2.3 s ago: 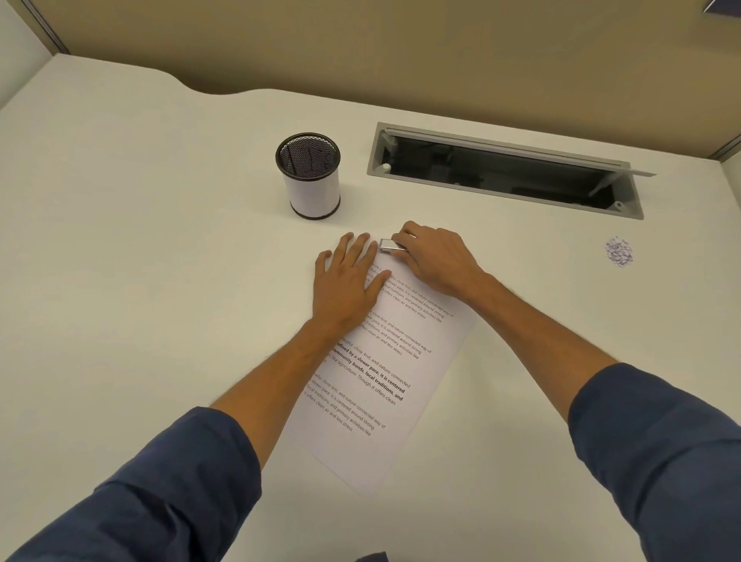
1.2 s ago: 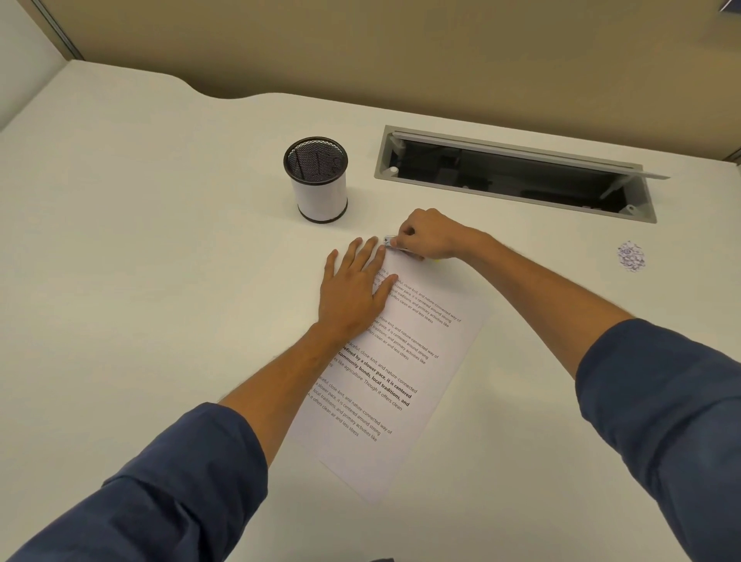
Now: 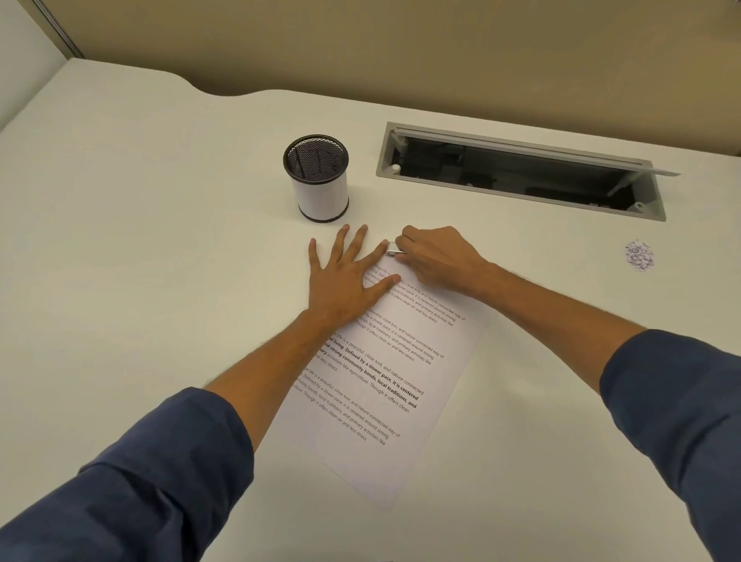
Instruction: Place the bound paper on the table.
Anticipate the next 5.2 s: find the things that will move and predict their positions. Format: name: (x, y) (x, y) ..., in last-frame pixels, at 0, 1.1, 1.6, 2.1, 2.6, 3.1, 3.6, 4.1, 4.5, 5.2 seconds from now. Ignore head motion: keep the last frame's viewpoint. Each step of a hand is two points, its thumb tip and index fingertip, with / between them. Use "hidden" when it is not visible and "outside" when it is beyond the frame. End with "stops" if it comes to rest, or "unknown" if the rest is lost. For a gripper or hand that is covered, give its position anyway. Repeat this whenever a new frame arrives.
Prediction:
stapled printed paper sheets: (377, 369) (380, 368) (380, 369) (382, 369) (380, 366) (379, 367) (390, 362) (406, 362) (367, 360) (361, 367)
small silver and yellow stapler: (404, 251) (405, 242) (405, 249) (404, 248) (408, 240) (417, 258) (419, 258) (420, 257) (416, 265) (413, 264)
left hand: (395, 274)/(384, 237) (395, 274)/(383, 237) (395, 274)/(383, 237) (396, 274)/(383, 238) (395, 272)/(374, 233) (392, 270)/(376, 237) (388, 264)/(382, 237) (371, 262)/(371, 254) (377, 252)/(380, 230) (399, 282)/(383, 257)
right hand: (407, 257)/(413, 252) (394, 245)/(407, 245) (398, 249)/(408, 244) (393, 246)/(406, 245) (394, 240)/(409, 247) (407, 265)/(417, 254) (406, 269)/(417, 255) (405, 268)/(418, 256) (406, 272)/(416, 269) (407, 262)/(416, 263)

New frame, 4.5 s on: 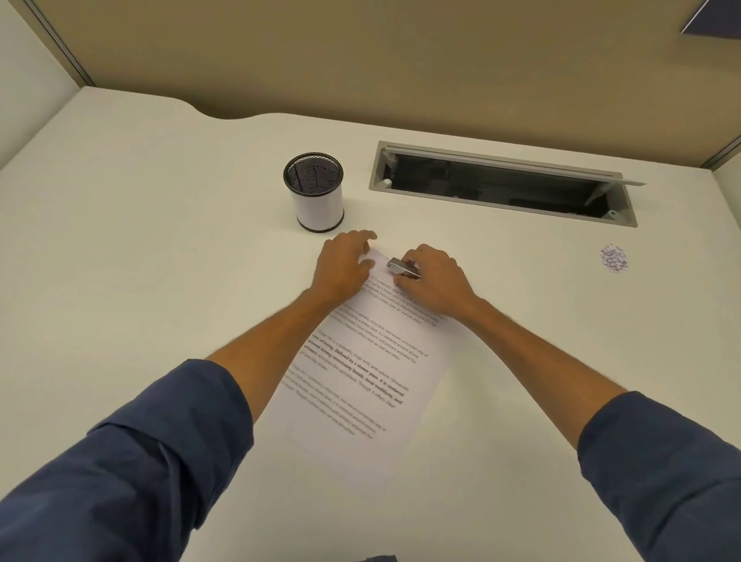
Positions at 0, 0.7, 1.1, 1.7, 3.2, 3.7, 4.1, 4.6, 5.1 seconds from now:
left hand: (371, 258)/(373, 238) (391, 285)/(376, 264) (391, 287)/(376, 267) (391, 287)/(377, 266) (391, 286)/(375, 250) stops
right hand: (398, 276)/(407, 274) (399, 267)/(407, 268) (398, 267)/(407, 265) (394, 262)/(405, 268) (397, 260)/(401, 257) (395, 263)/(403, 259) (395, 266)/(406, 266) (390, 259)/(400, 266) (391, 260)/(399, 260)

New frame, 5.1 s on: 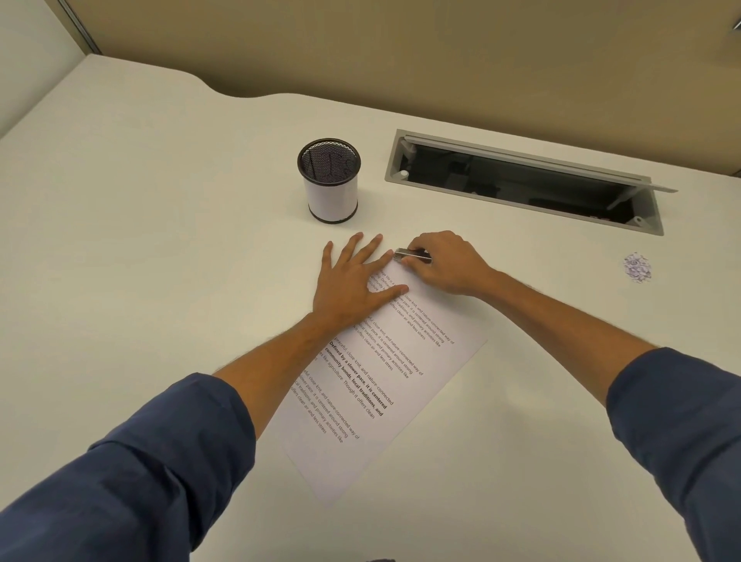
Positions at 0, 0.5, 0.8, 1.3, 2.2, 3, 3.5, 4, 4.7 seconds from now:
stapled printed paper sheets: (365, 369) (363, 367) (366, 367) (366, 368) (364, 367) (379, 343) (404, 248) (354, 315) (343, 316)
small silver and yellow stapler: (415, 255) (410, 261) (409, 260) (413, 258) (424, 266) (451, 245) (504, 290) (473, 322) (479, 353)
left hand: (405, 285)/(390, 248) (405, 285)/(391, 249) (405, 284)/(391, 248) (405, 285)/(390, 247) (390, 275)/(383, 250) (391, 278)/(392, 247) (276, 279)/(318, 243) (299, 373)/(336, 336) (431, 336)/(438, 306)
right hand: (406, 257)/(413, 257) (417, 273)/(426, 268) (409, 267)/(419, 265) (402, 257)/(410, 259) (415, 277)/(428, 265) (423, 236)/(437, 234) (462, 282)/(488, 280) (450, 330)/(467, 326) (475, 352)/(477, 345)

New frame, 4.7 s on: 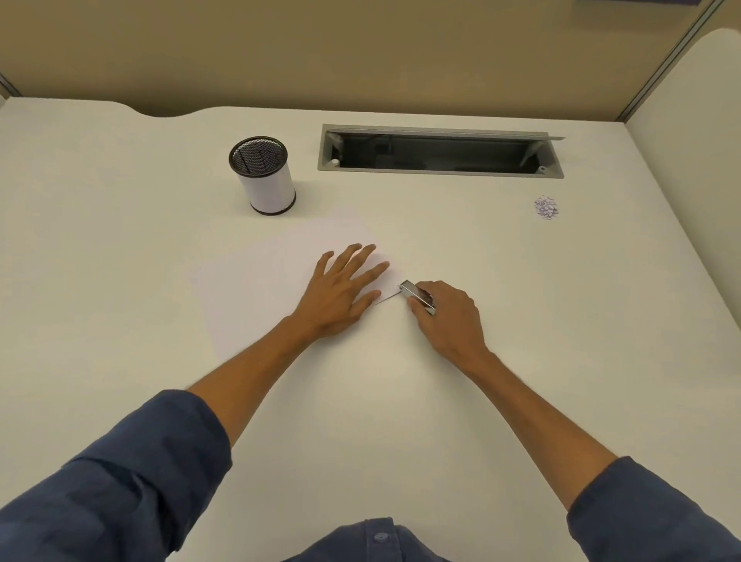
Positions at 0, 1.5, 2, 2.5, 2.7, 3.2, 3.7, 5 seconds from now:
stapled printed paper sheets: (295, 290) (291, 293) (294, 302) (294, 313) stops
small silver and yellow stapler: (419, 298) (415, 285) (408, 291) (406, 288) (406, 286) (416, 282) (407, 287) (422, 288)
left hand: (375, 291)/(380, 267) (385, 287)/(392, 262) stops
right hand: (415, 297)/(417, 292) (407, 276)/(417, 305) (407, 288)/(415, 296) (408, 308)/(414, 300) (407, 304)/(414, 298) (409, 279)/(418, 298) (406, 282)/(416, 288) (417, 271)/(416, 285)

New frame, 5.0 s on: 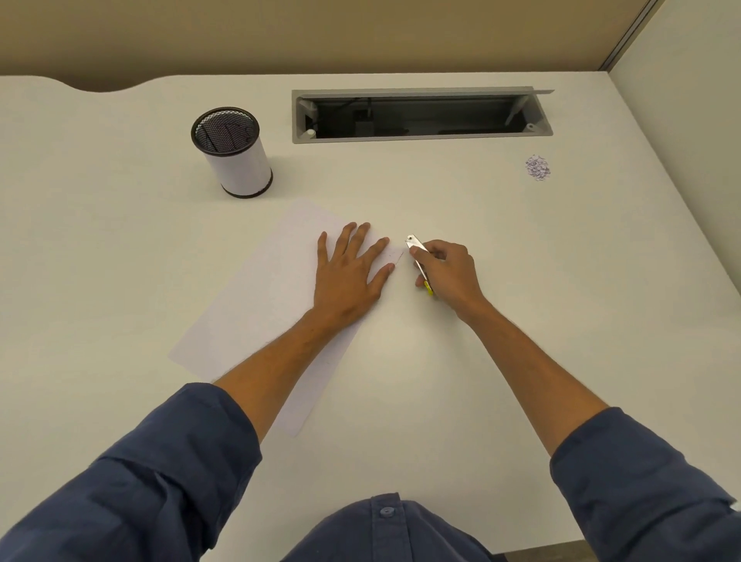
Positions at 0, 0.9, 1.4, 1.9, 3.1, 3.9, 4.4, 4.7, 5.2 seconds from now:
stapled printed paper sheets: (292, 305) (310, 321) (304, 301) (312, 288) (328, 318) stops
small silver and yellow stapler: (421, 264) (405, 245) (419, 239) (426, 209) (393, 228) (369, 214) (364, 213) (362, 211) (364, 205)
left hand: (386, 261)/(380, 241) (378, 259)/(380, 234) (403, 276)/(384, 232) (356, 207)/(364, 208) (336, 229)/(337, 215) (359, 235)/(339, 212) stops
right hand: (415, 246)/(414, 261) (387, 259)/(400, 244) (394, 240)/(411, 236) (404, 191)/(409, 194) (386, 228)/(391, 231) (365, 212)/(370, 210) (370, 224)/(374, 214) (362, 214)/(369, 211) (355, 207)/(366, 217)

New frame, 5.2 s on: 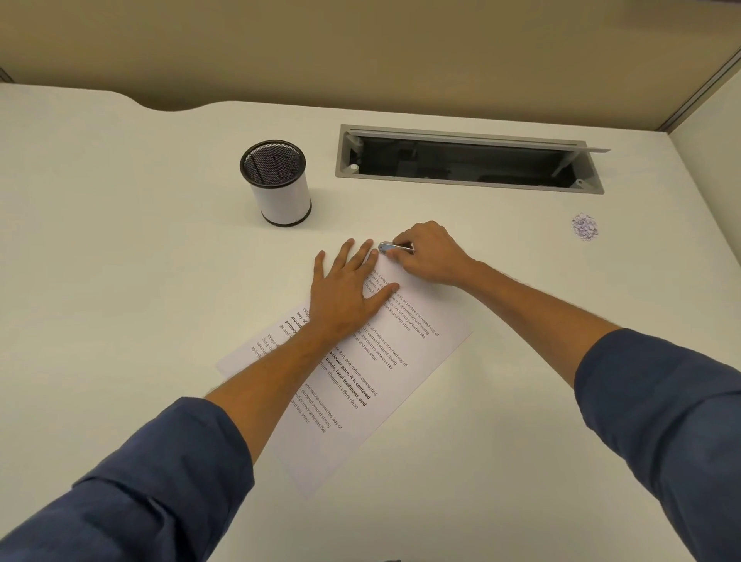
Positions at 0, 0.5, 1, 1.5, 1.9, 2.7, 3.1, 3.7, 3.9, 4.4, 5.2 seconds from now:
small silver and yellow stapler: (398, 248) (400, 248) (418, 261) (420, 253) (422, 254) (419, 250) (424, 226) (416, 227) (417, 227) (421, 216) (421, 216)
left hand: (393, 282)/(373, 246) (395, 281)/(373, 248) (394, 283)/(370, 258) (382, 247)/(379, 248) (377, 251)/(378, 254) (371, 249)/(365, 253) (373, 249)/(364, 255) (371, 248)/(367, 251) (371, 249)/(368, 254) (377, 232)/(371, 244) (382, 227)/(376, 233)
right hand: (389, 249)/(399, 259) (389, 248)/(398, 254) (412, 248)/(411, 258) (403, 270)/(413, 257) (402, 270)/(416, 255) (411, 257)/(417, 255) (417, 221)/(430, 238) (402, 216)/(424, 222) (405, 212)/(422, 209) (385, 234)/(382, 242) (389, 228)/(385, 230)

